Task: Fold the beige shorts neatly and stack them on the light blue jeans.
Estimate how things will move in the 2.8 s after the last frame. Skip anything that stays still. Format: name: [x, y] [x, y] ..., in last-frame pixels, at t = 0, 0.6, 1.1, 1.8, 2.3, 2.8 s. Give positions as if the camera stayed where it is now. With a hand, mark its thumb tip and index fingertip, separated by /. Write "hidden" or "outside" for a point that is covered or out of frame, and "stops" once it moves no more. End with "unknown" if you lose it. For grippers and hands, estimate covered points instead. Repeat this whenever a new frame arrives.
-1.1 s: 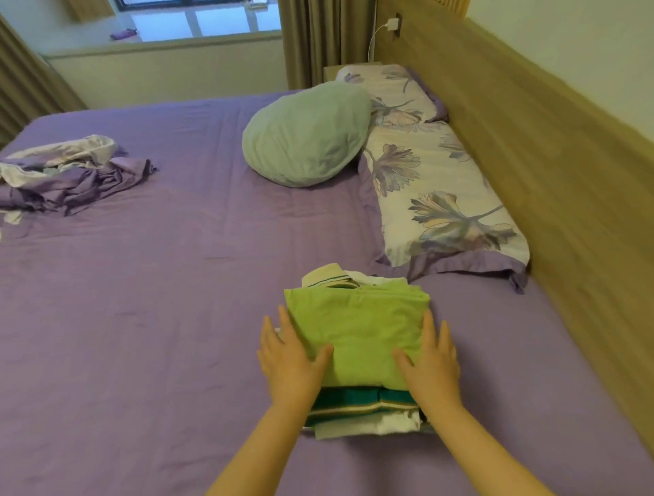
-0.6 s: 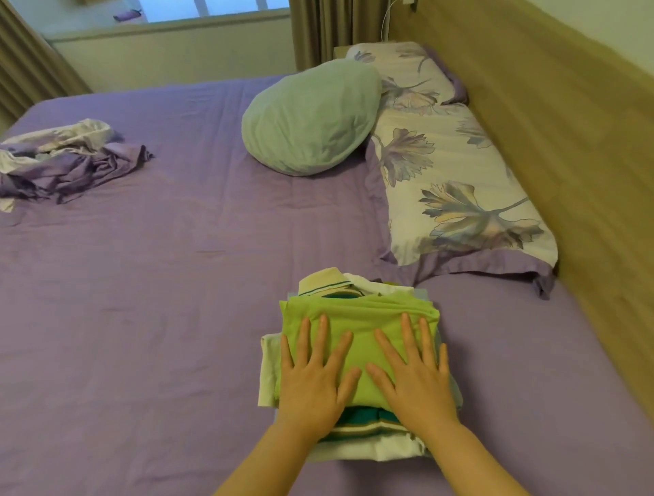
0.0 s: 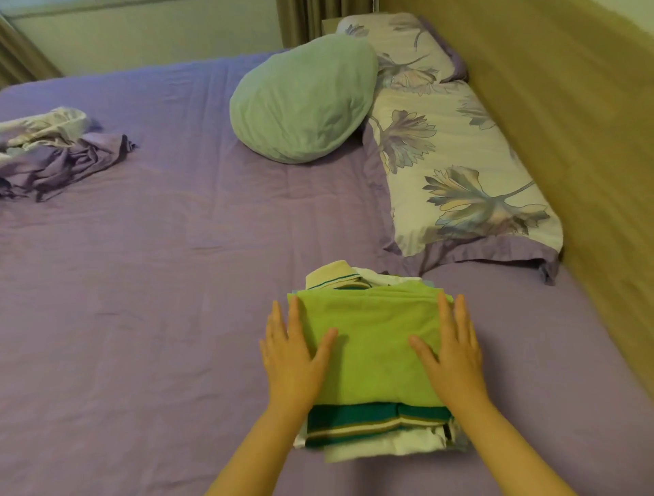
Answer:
stack of folded clothes with lime green top: [376, 363] [371, 362] [369, 360] [449, 353] [555, 387] [550, 396]
left hand: [333, 326]/[293, 294] [314, 324]/[299, 323] [312, 326]/[309, 317] [381, 304]/[375, 310] [485, 334]/[451, 326] [502, 346]/[444, 331]
right hand: [407, 330]/[439, 291] [413, 337]/[423, 315] [414, 335]/[422, 316] [513, 320]/[504, 296] [627, 354]/[597, 330] [604, 366]/[612, 359]

